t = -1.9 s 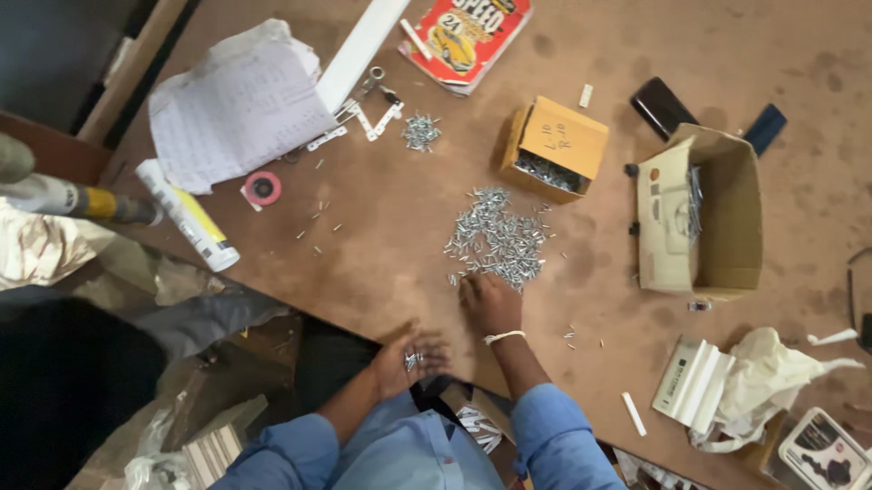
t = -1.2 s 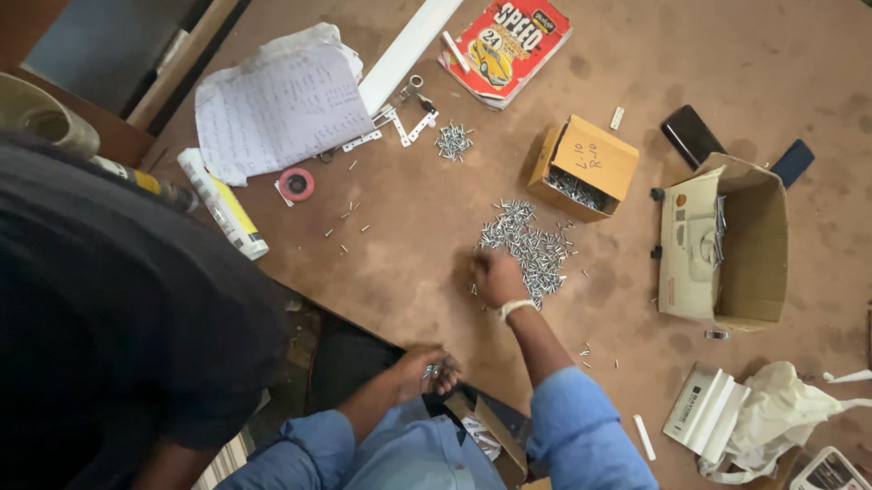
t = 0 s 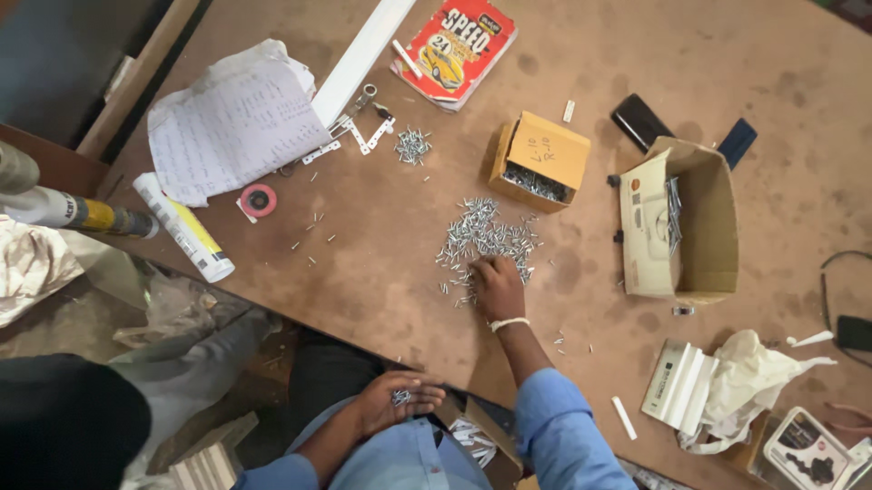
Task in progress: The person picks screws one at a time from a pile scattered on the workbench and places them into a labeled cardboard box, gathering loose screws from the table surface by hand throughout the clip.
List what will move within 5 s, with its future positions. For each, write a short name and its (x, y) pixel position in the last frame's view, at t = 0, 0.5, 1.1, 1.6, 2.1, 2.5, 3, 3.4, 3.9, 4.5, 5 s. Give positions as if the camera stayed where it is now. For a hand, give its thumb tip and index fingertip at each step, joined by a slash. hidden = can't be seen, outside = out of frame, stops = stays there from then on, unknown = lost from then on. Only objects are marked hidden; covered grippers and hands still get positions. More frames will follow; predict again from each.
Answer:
handful of small silver screws: (402, 397) (400, 393) (407, 389) (408, 388) (409, 387) (411, 388) (406, 388) (409, 383) (412, 385) (413, 380) (412, 375)
left hand: (417, 381)/(438, 383) (414, 366)/(437, 376) (420, 360)/(442, 377) (413, 355)/(445, 369) (413, 355)/(445, 372) (416, 356)/(446, 372) (415, 357)/(443, 375) (415, 352)/(445, 365) (423, 360)/(446, 371) (421, 355)/(446, 363) (416, 349)/(445, 357)
right hand: (473, 270)/(472, 265) (480, 272)/(484, 269) (476, 289)/(479, 284) (487, 278)/(488, 278) (504, 304)/(495, 298) (486, 298)/(486, 292) (464, 289)/(461, 280) (463, 297)/(463, 293) (457, 286)/(457, 280) (446, 308)/(445, 294) (444, 342)/(441, 337)

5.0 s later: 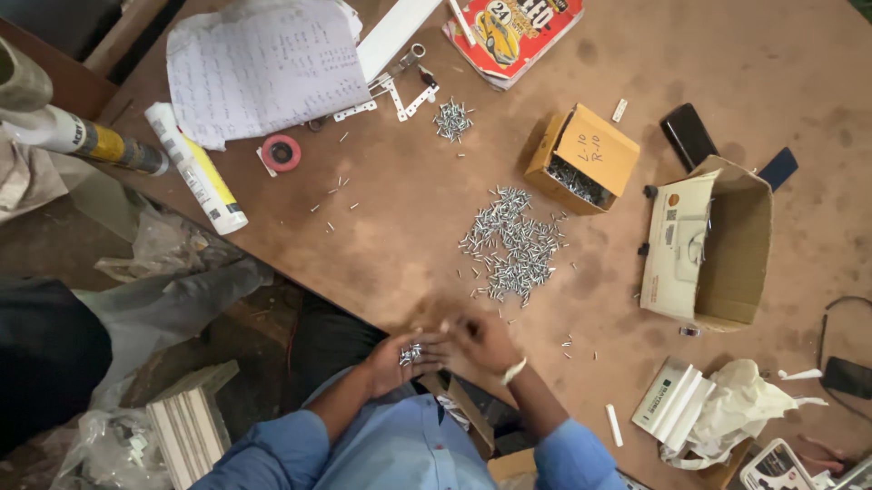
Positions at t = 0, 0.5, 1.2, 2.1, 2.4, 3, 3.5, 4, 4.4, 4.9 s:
right hand: (450, 327)/(447, 322) (483, 270)/(484, 269) (530, 270)/(529, 277) (489, 265)/(490, 263) (477, 267)/(481, 262) (466, 274)/(483, 267) (502, 260)/(491, 262) (454, 240)/(458, 240) (455, 245)/(455, 243) (442, 291)/(447, 288)

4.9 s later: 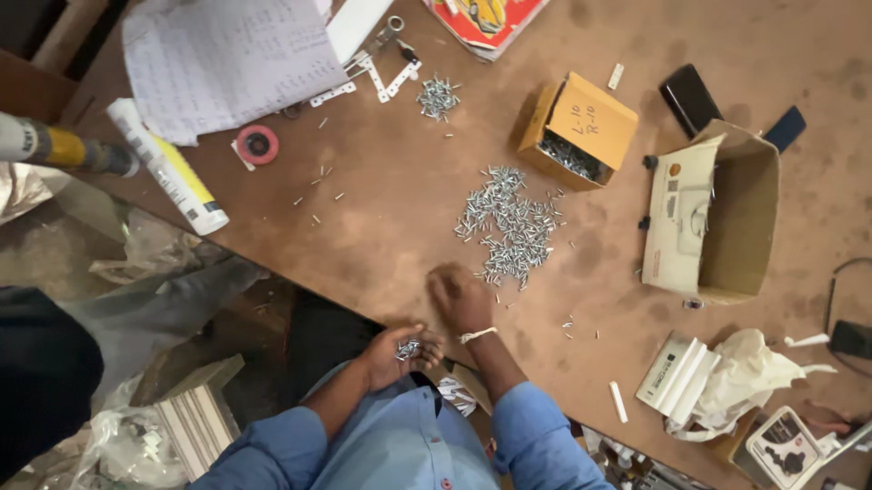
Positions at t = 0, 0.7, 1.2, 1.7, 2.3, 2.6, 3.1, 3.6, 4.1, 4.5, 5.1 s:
right hand: (439, 277)/(443, 274) (513, 247)/(517, 244) (487, 250)/(495, 248) (545, 240)/(538, 241) (513, 240)/(508, 234) (482, 245)/(483, 238) (466, 251)/(473, 243) (451, 254)/(450, 241) (560, 247)/(552, 252) (490, 249)/(496, 245) (481, 271)/(485, 266)

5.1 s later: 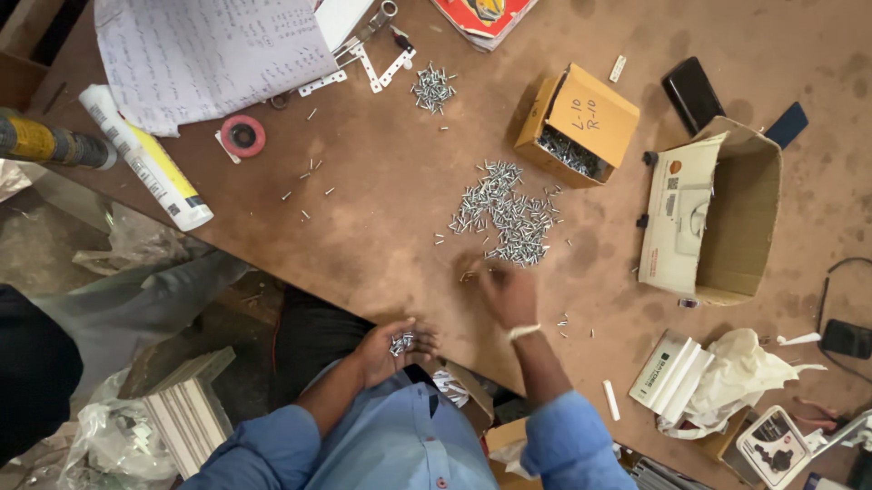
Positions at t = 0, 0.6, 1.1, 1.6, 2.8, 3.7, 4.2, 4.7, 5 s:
left hand: (412, 318)/(437, 331) (411, 317)/(437, 328) (411, 316)/(435, 332) (409, 310)/(433, 324) (408, 313)/(428, 329) (413, 320)/(433, 310) (413, 323)/(442, 327) (412, 313)/(442, 322) (414, 304)/(435, 313)
right hand: (475, 268)/(479, 262) (505, 251)/(507, 247) (484, 237)/(491, 232) (437, 258)/(440, 239) (506, 250)/(506, 243) (529, 196)/(522, 202) (465, 239)/(463, 230) (450, 308)/(450, 306) (419, 348)/(418, 337)

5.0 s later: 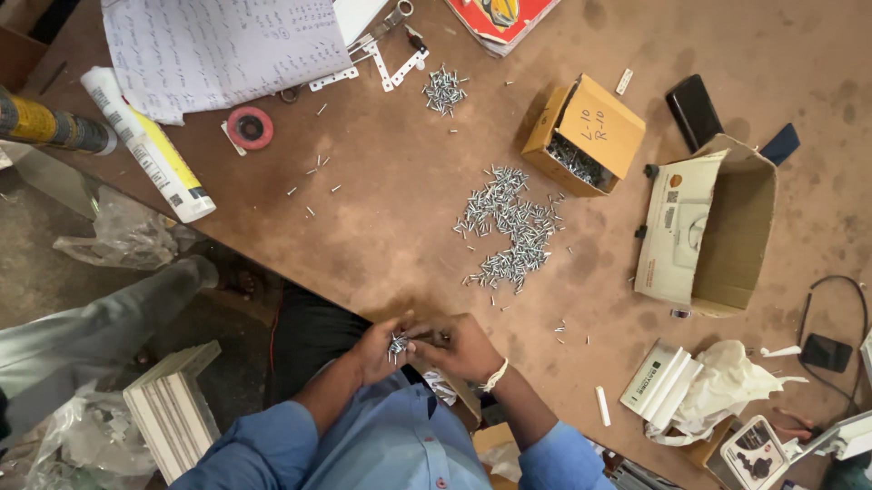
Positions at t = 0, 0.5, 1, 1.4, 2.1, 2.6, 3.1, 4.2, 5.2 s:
right hand: (417, 349)/(416, 338) (520, 241)/(512, 254) (479, 239)/(483, 235) (489, 238)/(495, 238) (443, 302)/(458, 298) (466, 247)/(468, 247) (457, 239)/(462, 234) (437, 300)/(445, 294) (474, 229)/(479, 220)

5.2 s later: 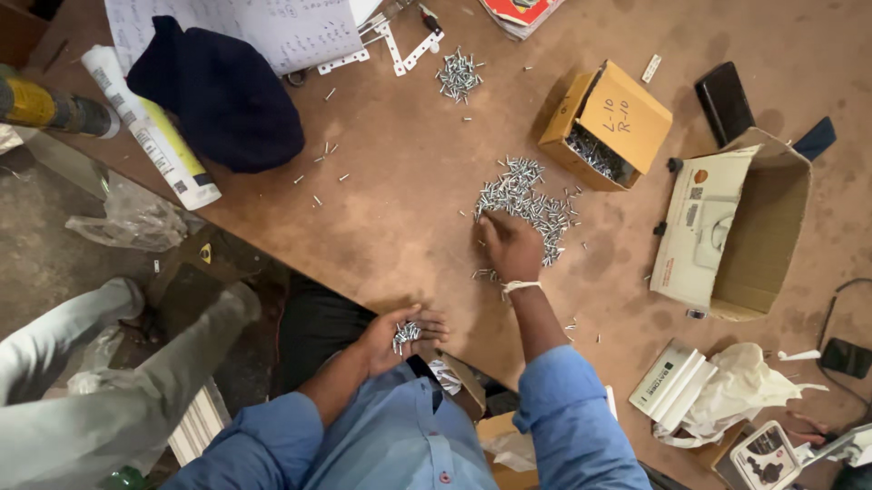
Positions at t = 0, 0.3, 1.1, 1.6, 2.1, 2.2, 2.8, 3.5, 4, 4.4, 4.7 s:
right hand: (485, 221)/(491, 212) (475, 222)/(481, 216) (538, 209)/(523, 213) (482, 230)/(484, 224) (453, 298)/(451, 293) (476, 261)/(483, 260) (507, 224)/(511, 222) (505, 235)/(505, 227) (512, 229)/(518, 223) (507, 229)/(505, 231) (538, 248)/(540, 266)

